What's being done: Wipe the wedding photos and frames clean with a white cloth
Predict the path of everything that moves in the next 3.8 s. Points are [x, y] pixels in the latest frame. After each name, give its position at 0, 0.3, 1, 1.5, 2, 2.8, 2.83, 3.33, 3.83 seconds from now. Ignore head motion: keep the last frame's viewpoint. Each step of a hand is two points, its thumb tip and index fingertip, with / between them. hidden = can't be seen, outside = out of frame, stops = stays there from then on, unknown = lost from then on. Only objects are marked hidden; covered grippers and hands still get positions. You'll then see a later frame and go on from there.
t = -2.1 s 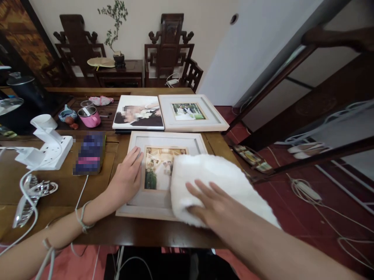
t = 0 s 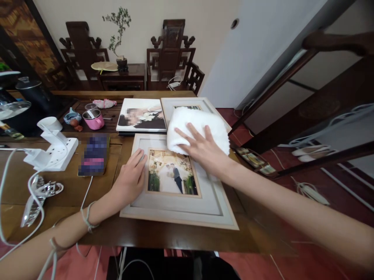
white fluffy cloth: [198, 132] [196, 172] [181, 149] [177, 179] [171, 175] [174, 195] [180, 196] [183, 199] [254, 190]
left hand: [144, 168]/[150, 157] [144, 168]/[148, 156] [139, 169]/[148, 156] [141, 169]/[149, 156] [145, 166]/[146, 149] [135, 171]/[148, 156] [135, 171]/[149, 156] [137, 171]/[150, 157] [137, 172]/[151, 161]
right hand: [202, 151]/[175, 147] [196, 194]/[173, 192] [179, 167]/[161, 163] [175, 207]/[153, 200] [157, 202]/[146, 195] [172, 232]/[156, 223] [177, 231]/[161, 225] [179, 243]/[163, 228] [256, 212]/[229, 221]

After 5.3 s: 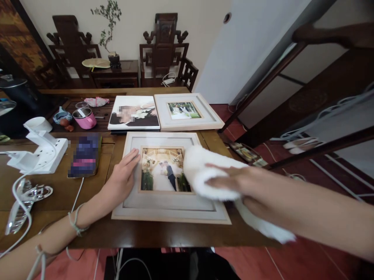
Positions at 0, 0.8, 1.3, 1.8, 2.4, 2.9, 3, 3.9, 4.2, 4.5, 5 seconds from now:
white fluffy cloth: [221, 177] [197, 169] [197, 187] [192, 138] [187, 161] [189, 177] [193, 206] [177, 202] [169, 148] [163, 157] [162, 173]
left hand: [131, 169]/[144, 157] [133, 168]/[143, 154] [133, 169]/[143, 155] [138, 167]/[144, 154] [138, 167]/[145, 154] [138, 168]/[145, 154] [138, 169]/[145, 154] [138, 168]/[145, 155] [139, 164]/[141, 149] [137, 163]/[139, 147] [134, 161]/[138, 148]
right hand: [250, 191]/[203, 187] [206, 196]/[177, 182] [197, 218]/[170, 204] [200, 157]/[173, 150] [191, 184]/[164, 174] [191, 209]/[161, 200] [194, 239]/[163, 234] [185, 249]/[151, 235] [164, 170]/[145, 163] [152, 183]/[137, 178] [159, 212]/[141, 196]

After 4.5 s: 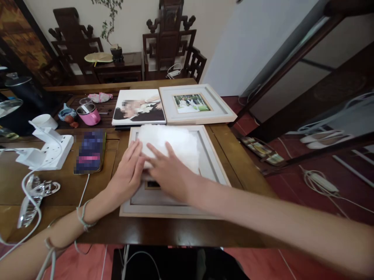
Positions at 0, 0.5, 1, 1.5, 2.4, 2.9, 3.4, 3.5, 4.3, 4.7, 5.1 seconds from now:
white fluffy cloth: [169, 152] [169, 170] [180, 199] [177, 197] [204, 127] [174, 125] [230, 139] [241, 154] [220, 144] [230, 188] [205, 145]
left hand: [143, 159]/[144, 143] [140, 157]/[143, 144] [143, 161]/[147, 149] [141, 163]/[150, 152] [143, 163]/[152, 153] [143, 164]/[151, 153] [143, 162]/[150, 152] [143, 162]/[150, 152] [145, 162]/[151, 153] stops
right hand: [158, 180]/[143, 174] [166, 210]/[148, 194] [186, 242]/[160, 237] [172, 240]/[155, 226] [207, 142]/[181, 139] [164, 140]/[160, 141] [231, 155]/[204, 158] [241, 175]/[208, 174] [217, 166]/[190, 160] [223, 205]/[190, 193] [202, 168]/[180, 160]

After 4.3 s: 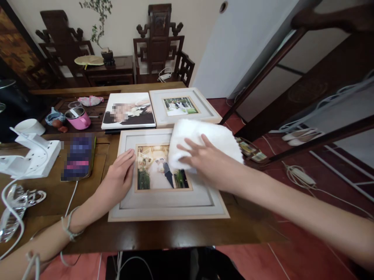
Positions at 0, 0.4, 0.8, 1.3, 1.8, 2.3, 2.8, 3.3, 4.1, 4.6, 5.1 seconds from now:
white fluffy cloth: [203, 146] [212, 188] [191, 147] [188, 149] [191, 184] [172, 140] [172, 202] [158, 142] [157, 181] [147, 130] [162, 134]
left hand: [133, 167]/[140, 157] [133, 168]/[140, 158] [133, 168]/[139, 159] [133, 168]/[139, 159] [132, 169]/[139, 159] [132, 168]/[138, 156] [132, 168]/[138, 156] [130, 165]/[134, 146] [129, 164]/[130, 147] [134, 171]/[143, 165] [126, 174]/[141, 163]
right hand: [201, 167]/[177, 162] [206, 205]/[177, 195] [188, 170]/[169, 163] [188, 170]/[165, 163] [199, 222]/[167, 212] [172, 162]/[151, 157] [179, 237]/[149, 231] [147, 170]/[135, 165] [150, 217]/[136, 210] [149, 149]/[131, 146] [167, 147]/[150, 151]

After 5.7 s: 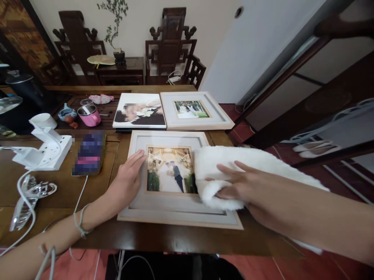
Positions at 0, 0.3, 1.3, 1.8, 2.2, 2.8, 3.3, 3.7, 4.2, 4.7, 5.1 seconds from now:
white fluffy cloth: [243, 179] [224, 143] [191, 203] [232, 205] [276, 209] [170, 198] [164, 151] [155, 131] [218, 132] [234, 183] [204, 146]
left hand: [136, 172]/[149, 158] [136, 170]/[149, 158] [137, 168]/[149, 157] [136, 167]/[149, 158] [137, 168]/[149, 158] [136, 166]/[147, 155] [142, 162]/[144, 146] [136, 172]/[151, 164] [134, 173]/[150, 164] [135, 171]/[149, 159] [136, 170]/[150, 159]
right hand: [249, 193]/[217, 199] [228, 159]/[198, 157] [183, 240]/[170, 232] [208, 229]/[201, 234] [233, 242]/[235, 242] [152, 240]/[148, 227] [154, 170]/[146, 168] [154, 144]/[141, 144] [211, 143]/[192, 143] [235, 187]/[207, 175] [216, 163]/[189, 160]

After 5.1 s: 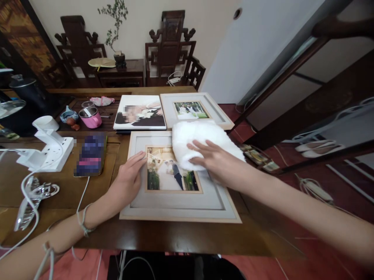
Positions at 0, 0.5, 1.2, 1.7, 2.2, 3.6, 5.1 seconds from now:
white fluffy cloth: [203, 146] [209, 172] [222, 205] [203, 144] [207, 180] [209, 182] [177, 146]
right hand: [215, 164]/[188, 161] [218, 197]/[188, 183] [214, 227]/[190, 219] [198, 164]/[181, 157] [202, 205]/[180, 193] [218, 211]/[184, 206] [173, 167]/[157, 163]

